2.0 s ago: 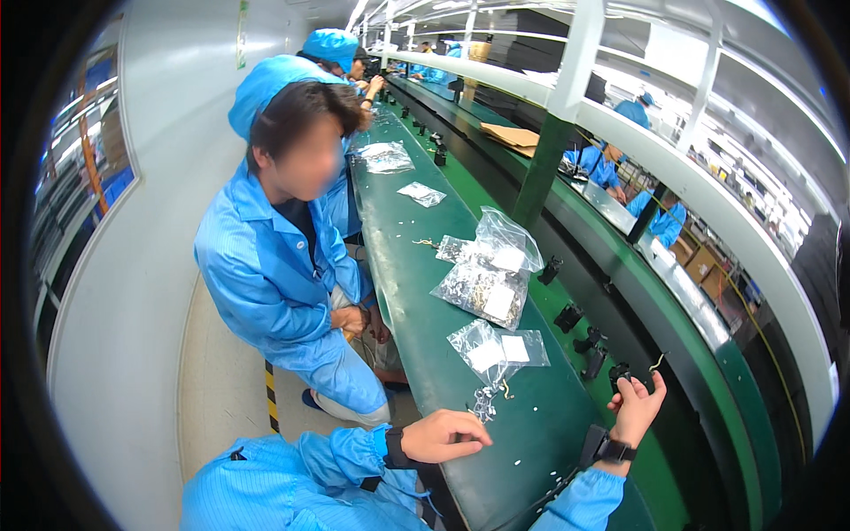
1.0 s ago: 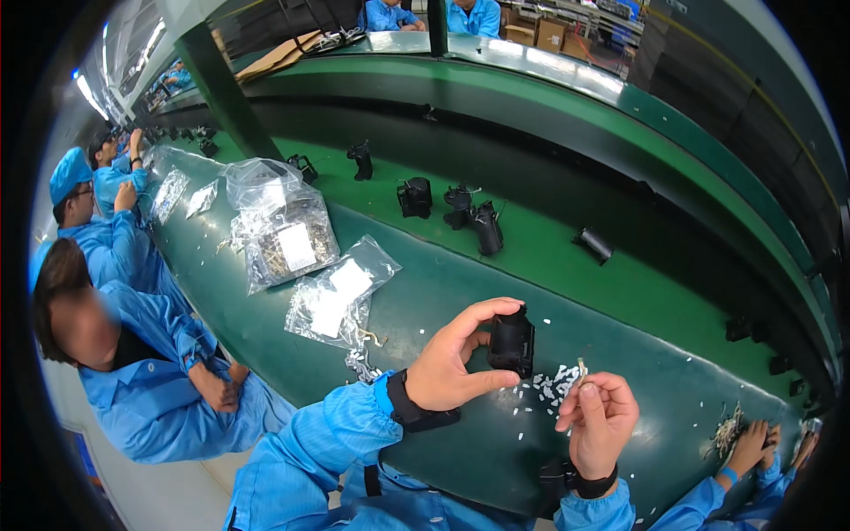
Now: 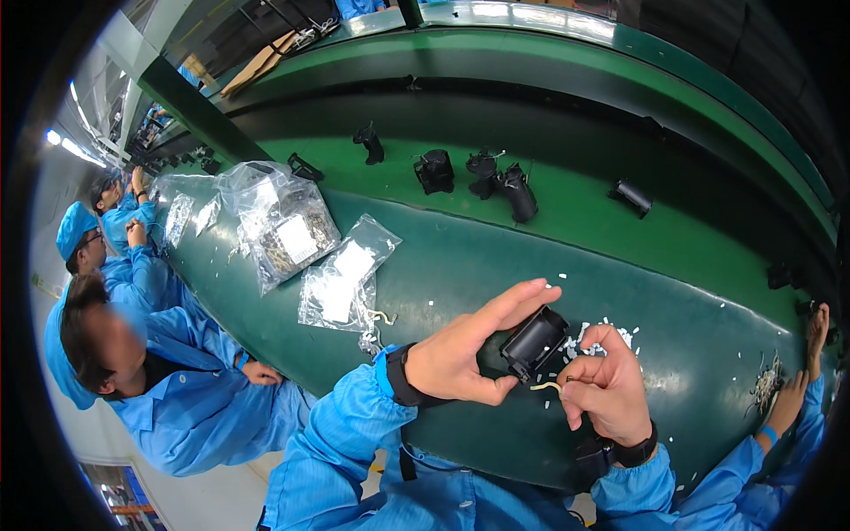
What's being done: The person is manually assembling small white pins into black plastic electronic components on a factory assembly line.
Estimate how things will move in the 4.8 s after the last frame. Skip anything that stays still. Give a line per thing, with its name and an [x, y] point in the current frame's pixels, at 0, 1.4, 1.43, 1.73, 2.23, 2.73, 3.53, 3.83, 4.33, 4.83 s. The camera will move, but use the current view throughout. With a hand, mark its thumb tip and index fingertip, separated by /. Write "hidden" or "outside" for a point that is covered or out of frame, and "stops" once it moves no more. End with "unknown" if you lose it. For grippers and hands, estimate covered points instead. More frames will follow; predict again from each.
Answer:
black plastic housing: [535, 344] [510, 313] [504, 316] [494, 313] stops
black plastic housing: [369, 143] [369, 143] [369, 143] [369, 143] [369, 143] [424, 142] [467, 136] [470, 136] [533, 166] [533, 166]
thin yellowish flex strip: [546, 386] [565, 325] [562, 320] [509, 351] [364, 386] [317, 336] [332, 339] [331, 337] [336, 334] [412, 380]
left hand: [508, 381]/[539, 274] [525, 339]/[518, 282] [533, 340]/[525, 281] [505, 383]/[518, 358] [358, 392]/[368, 385] [325, 341]/[338, 338] [334, 342]/[347, 347] [336, 342]/[349, 348] [342, 343]/[353, 344] [416, 394]/[436, 396]
right hand: [568, 388]/[585, 342] [577, 349]/[592, 322] [575, 346]/[591, 316] [515, 372]/[529, 335] [384, 405]/[373, 362] [368, 179]/[378, 155] [440, 134]/[441, 134] [451, 140]/[447, 137] [413, 362]/[388, 325] [428, 397]/[429, 384]

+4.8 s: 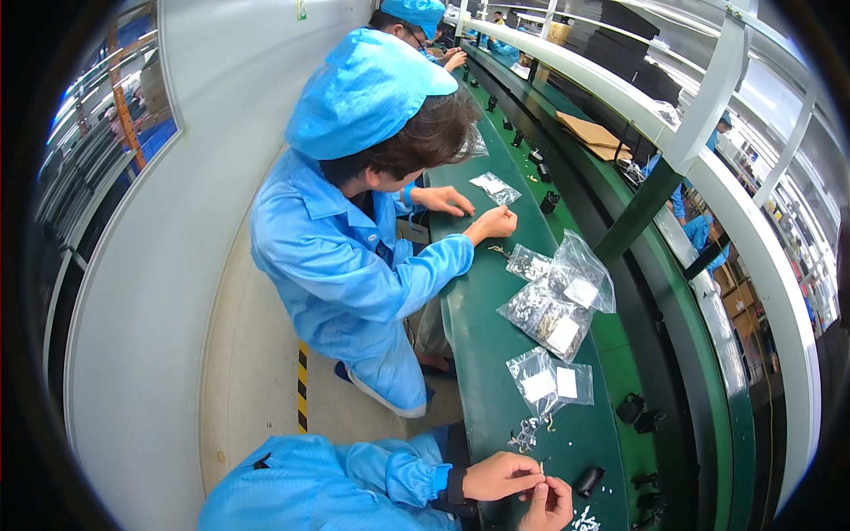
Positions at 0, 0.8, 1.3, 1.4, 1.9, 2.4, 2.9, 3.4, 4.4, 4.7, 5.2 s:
black plastic housing: [588, 481] [588, 481] [602, 479] [616, 476] [605, 498] [597, 513] [593, 516] [596, 510] [596, 514] [592, 518] [599, 515]
thin yellowish flex strip: [542, 471] [629, 526] [628, 522] [622, 521] outside [572, 527] [575, 529] [574, 524] [583, 516] [578, 527] [587, 522]
left hand: [540, 480]/[538, 487] [571, 494]/[591, 473] [586, 494]/[615, 463] [597, 494]/[629, 459] [582, 502]/[629, 500] [568, 513]/[614, 520] [569, 516]/[618, 513] [573, 523]/[623, 497] [584, 526]/[612, 510] [590, 526]/[606, 518] [598, 516]/[610, 514]
right hand: [541, 486]/[546, 481] outside outside outside/[619, 530] outside/[603, 529] outside/[594, 526] outside/[597, 525] [580, 530]/[595, 524] outside/[590, 521] stops

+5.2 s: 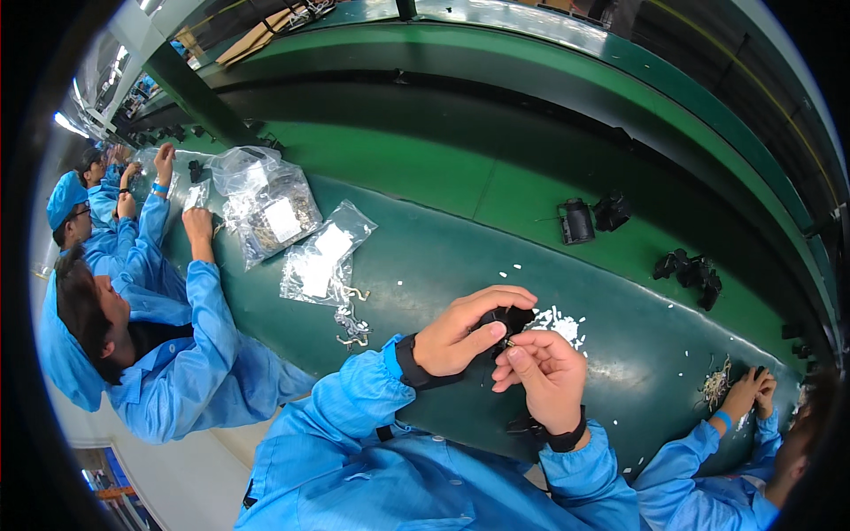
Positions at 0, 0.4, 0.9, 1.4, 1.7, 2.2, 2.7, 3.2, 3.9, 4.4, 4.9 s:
black plastic housing: [505, 327] [504, 323] [501, 318] [497, 319] [499, 331] [502, 300] [512, 306] [516, 316] [517, 318] [563, 276] [608, 204]
thin yellowish flex strip: [509, 341] hidden hidden hidden hidden [501, 334] [520, 321] hidden hidden hidden hidden
left hand: [502, 330]/[528, 303] [498, 329]/[517, 282] [493, 326]/[509, 273] [502, 349]/[506, 274] [509, 362]/[517, 295] [493, 337]/[493, 326] [499, 343]/[500, 326] [501, 354]/[496, 336] [502, 352]/[500, 338] [510, 324]/[527, 287] [532, 366]/[555, 349]
right hand: [512, 353]/[510, 340] [528, 336]/[520, 331] [517, 343]/[515, 337] [521, 335]/[517, 330] [523, 344]/[528, 333] [508, 343]/[507, 346] [528, 335]/[537, 336] [527, 331]/[528, 327] [523, 344]/[523, 327] [575, 277]/[588, 242] [612, 209]/[627, 165]

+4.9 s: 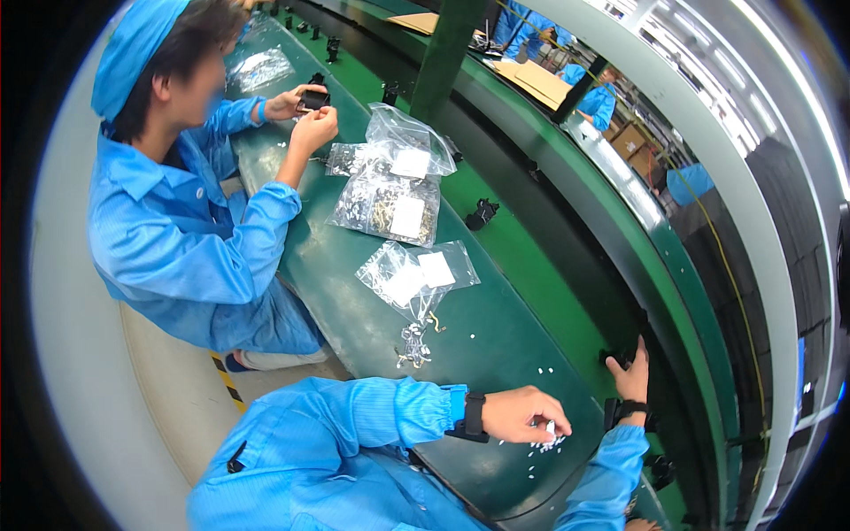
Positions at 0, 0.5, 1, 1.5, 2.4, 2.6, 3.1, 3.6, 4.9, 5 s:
black plastic housing: [619, 358] [664, 425] stops
black plastic housing: [452, 151] [452, 151] [452, 151] [452, 151] [452, 151] [452, 151] [452, 151] [493, 197] [546, 391] [541, 391]
thin yellowish flex strip: [436, 321] [438, 325] [564, 406] [548, 413] [544, 429] [532, 441] [625, 343] hidden [580, 419] [567, 428]
left hand: [548, 439]/[567, 433] [499, 489]/[522, 500] [544, 387]/[543, 399] [535, 413]/[537, 413] [535, 416]/[536, 422] [532, 431]/[530, 437] [548, 380]/[554, 401] [476, 295]/[478, 314] [536, 393]/[548, 365] [532, 392]/[543, 378]
right hand: [613, 362]/[639, 339] [449, 342]/[456, 336] [566, 405]/[570, 401] [550, 421]/[556, 416] [552, 429]/[558, 420] [537, 437]/[542, 428] [617, 362]/[619, 349] [489, 205]/[520, 180] [579, 430]/[583, 426] [569, 432]/[574, 426]

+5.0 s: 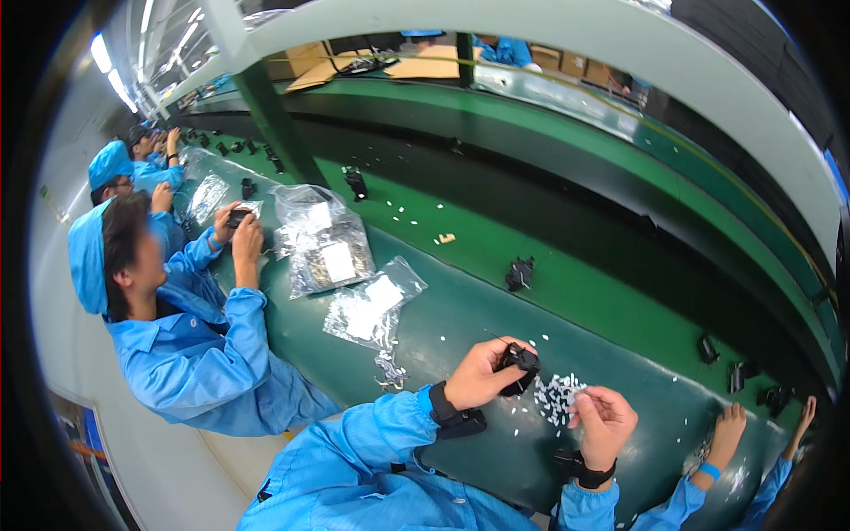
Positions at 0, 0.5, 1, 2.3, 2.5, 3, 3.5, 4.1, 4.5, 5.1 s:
black plastic housing: [517, 369] [523, 378] [520, 382] [519, 386] [520, 392] [522, 396] [517, 386] [518, 392] stops
thin yellowish flex strip: [576, 394] [574, 396] [565, 400] [538, 422] [534, 423] [527, 418] [523, 413] [531, 411] [520, 414] [527, 424]
left hand: [524, 368]/[532, 349] [520, 388]/[536, 361] [518, 387]/[535, 358] [518, 359]/[542, 373] [517, 361]/[535, 375] [520, 362]/[538, 379] [511, 349]/[534, 368] unknown
right hand: [586, 395]/[591, 386] [571, 402]/[585, 380] [574, 403]/[597, 386] [554, 414]/[564, 398] [546, 417]/[563, 401] [536, 416]/[554, 402] [544, 409]/[556, 400] [535, 413]/[545, 401] [527, 419]/[532, 394] [522, 430]/[525, 410]

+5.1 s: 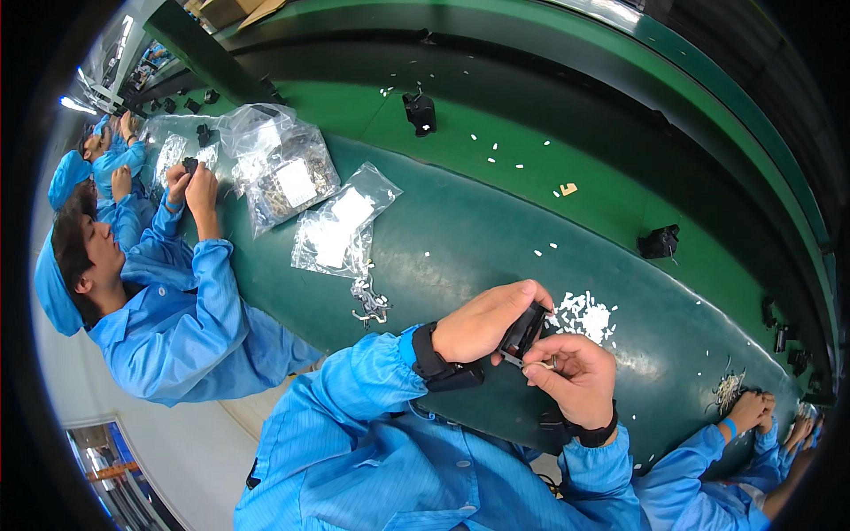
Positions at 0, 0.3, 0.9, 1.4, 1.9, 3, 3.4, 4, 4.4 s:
black plastic housing: [523, 333] [522, 323] [524, 328] [541, 298] [536, 357] [530, 361] [555, 332] [549, 320] [551, 319]
left hand: [527, 281]/[546, 308] [522, 273]/[545, 299] [524, 282]/[537, 276] [555, 291]/[549, 276] [571, 313]/[562, 319] [550, 332]/[551, 339] [559, 339]/[571, 308] [543, 295]/[560, 283] [545, 313]/[551, 270]
right hand: [532, 372]/[535, 347] [531, 363]/[537, 347] [546, 346]/[548, 338] [552, 335]/[552, 323] [552, 362]/[546, 349] [526, 389]/[527, 374] [548, 376]/[551, 347] [562, 345]/[560, 319] [553, 353]/[552, 335]

